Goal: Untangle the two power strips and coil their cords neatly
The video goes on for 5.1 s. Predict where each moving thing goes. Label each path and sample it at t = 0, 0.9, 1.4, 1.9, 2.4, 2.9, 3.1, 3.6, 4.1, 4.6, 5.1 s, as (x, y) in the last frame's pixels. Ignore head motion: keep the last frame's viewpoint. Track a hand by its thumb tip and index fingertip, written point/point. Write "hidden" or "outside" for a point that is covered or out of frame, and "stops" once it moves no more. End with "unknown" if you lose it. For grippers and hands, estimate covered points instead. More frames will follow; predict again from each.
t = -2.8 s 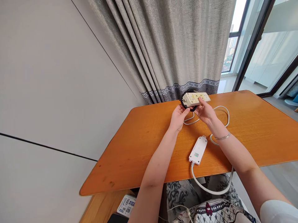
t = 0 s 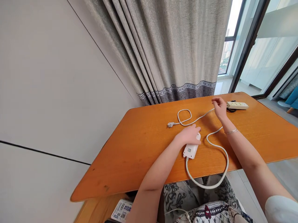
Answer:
white power strip with blue sockets and pale cord: (192, 147) (162, 124) (183, 140) (172, 123) (163, 116) (171, 118) (173, 121) (160, 116) (169, 132) (178, 141) (180, 139)
left hand: (199, 142)/(200, 133) (164, 113)/(161, 109) (179, 113)/(189, 121) (150, 96)/(159, 102) (131, 97)/(144, 97) (177, 105)/(180, 102) (178, 106)/(180, 106) (161, 102)/(164, 101) (174, 105)/(178, 112) (175, 112)/(172, 124) (178, 104)/(182, 109)
right hand: (214, 101)/(212, 100) (181, 123)/(169, 119) (195, 99)/(191, 96) (191, 118)/(187, 117) (187, 107)/(183, 107) (180, 123)/(177, 116) (180, 125)/(176, 116) (175, 135)/(170, 122) (189, 109)/(186, 113) (189, 102)/(183, 105) (192, 99)/(189, 101)

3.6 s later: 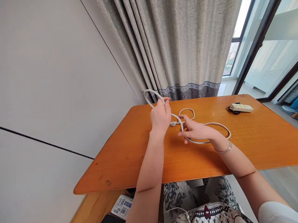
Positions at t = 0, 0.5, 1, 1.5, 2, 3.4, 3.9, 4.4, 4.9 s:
white power strip with blue sockets and pale cord: (165, 114) (174, 131) (182, 141) (185, 139) (185, 140) (187, 137) (181, 126) (183, 128) (174, 122)
left hand: (167, 101)/(169, 100) (179, 104)/(183, 111) (182, 111)/(177, 123) (184, 104)/(187, 109) (185, 106)/(188, 110) (167, 98)/(170, 109) (149, 97)/(157, 105) (170, 100)/(181, 100) (166, 103)/(166, 86)
right hand: (178, 134)/(174, 121) (195, 109)/(191, 112) (195, 101)/(188, 104) (198, 98)/(195, 100) (200, 99)/(195, 99) (197, 102)/(192, 94) (188, 119)/(182, 104) (189, 120)/(184, 111) (188, 122)/(182, 115)

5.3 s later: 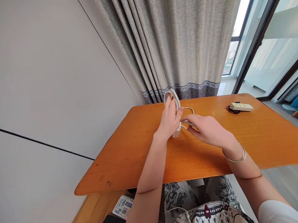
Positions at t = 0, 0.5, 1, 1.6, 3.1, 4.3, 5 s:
white power strip with blue sockets and pale cord: (177, 129) (183, 137) (181, 147) (185, 147) (175, 133) (180, 132) (174, 111)
left hand: (183, 108)/(181, 100) (190, 111)/(193, 105) (194, 123)/(194, 127) (191, 123)/(191, 128) (126, 96)/(140, 109) (149, 98)/(159, 110) (187, 111)/(182, 106)
right hand: (191, 127)/(182, 123) (195, 112)/(188, 111) (198, 113)/(188, 113) (207, 103)/(202, 119) (180, 120)/(176, 111) (187, 117)/(182, 112) (183, 130)/(179, 121)

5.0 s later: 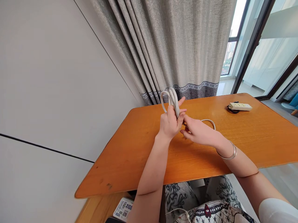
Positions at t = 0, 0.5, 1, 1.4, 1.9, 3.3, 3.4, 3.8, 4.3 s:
white power strip with blue sockets and pale cord: (173, 111) (169, 108) (176, 138) (178, 152) (182, 152) (186, 143) (184, 139) (179, 140) (161, 128)
left hand: (185, 112)/(181, 107) (178, 105)/(175, 103) (186, 113)/(186, 119) (201, 137)/(197, 137) (175, 122)/(183, 134) (140, 107)/(160, 117) (135, 104)/(156, 115) (118, 105)/(146, 114) (66, 117)/(108, 116)
right hand: (182, 130)/(178, 122) (186, 127)/(186, 127) (190, 118)/(187, 117) (195, 117)/(192, 122) (203, 114)/(190, 117) (186, 111)/(177, 110) (180, 118)/(173, 115) (176, 130)/(170, 123) (184, 118)/(178, 111)

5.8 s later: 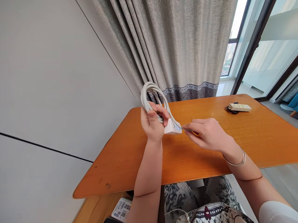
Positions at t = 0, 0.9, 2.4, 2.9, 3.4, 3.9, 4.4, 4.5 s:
white power strip with blue sockets and pale cord: (173, 127) (175, 149) (183, 150) (181, 132) (181, 128) (180, 132) (185, 136) (186, 136)
left hand: (145, 105)/(154, 111) (195, 140)/(199, 138) (173, 114)/(181, 121) (147, 99)/(160, 108) (182, 116)/(178, 113) (166, 120)/(169, 117) (158, 108)/(163, 114) (160, 109)/(164, 114)
right hand: (187, 131)/(183, 131) (187, 141)/(193, 127) (203, 101)/(191, 101) (180, 122)/(178, 109) (182, 124)/(178, 120) (181, 122)/(183, 120) (179, 118)/(181, 112) (179, 117)/(179, 112)

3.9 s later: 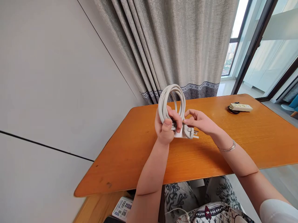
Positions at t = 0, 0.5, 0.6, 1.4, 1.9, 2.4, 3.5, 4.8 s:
white power strip with blue sockets and pale cord: (181, 132) (187, 136) (187, 135) (189, 134) (193, 130) (189, 144) (199, 115) (191, 102)
left hand: (168, 119)/(171, 117) (159, 107)/(165, 113) (161, 108)/(166, 113) (174, 105)/(176, 109) (183, 104)/(184, 109) (183, 101)/(183, 104) (174, 107)/(168, 103) (189, 112)/(184, 104)
right hand: (182, 121)/(184, 120) (180, 117)/(182, 111) (180, 117)/(180, 112) (185, 110)/(184, 116) (194, 103)/(193, 106) (194, 102)/(194, 105) (188, 114)/(191, 115) (189, 111)/(191, 113)

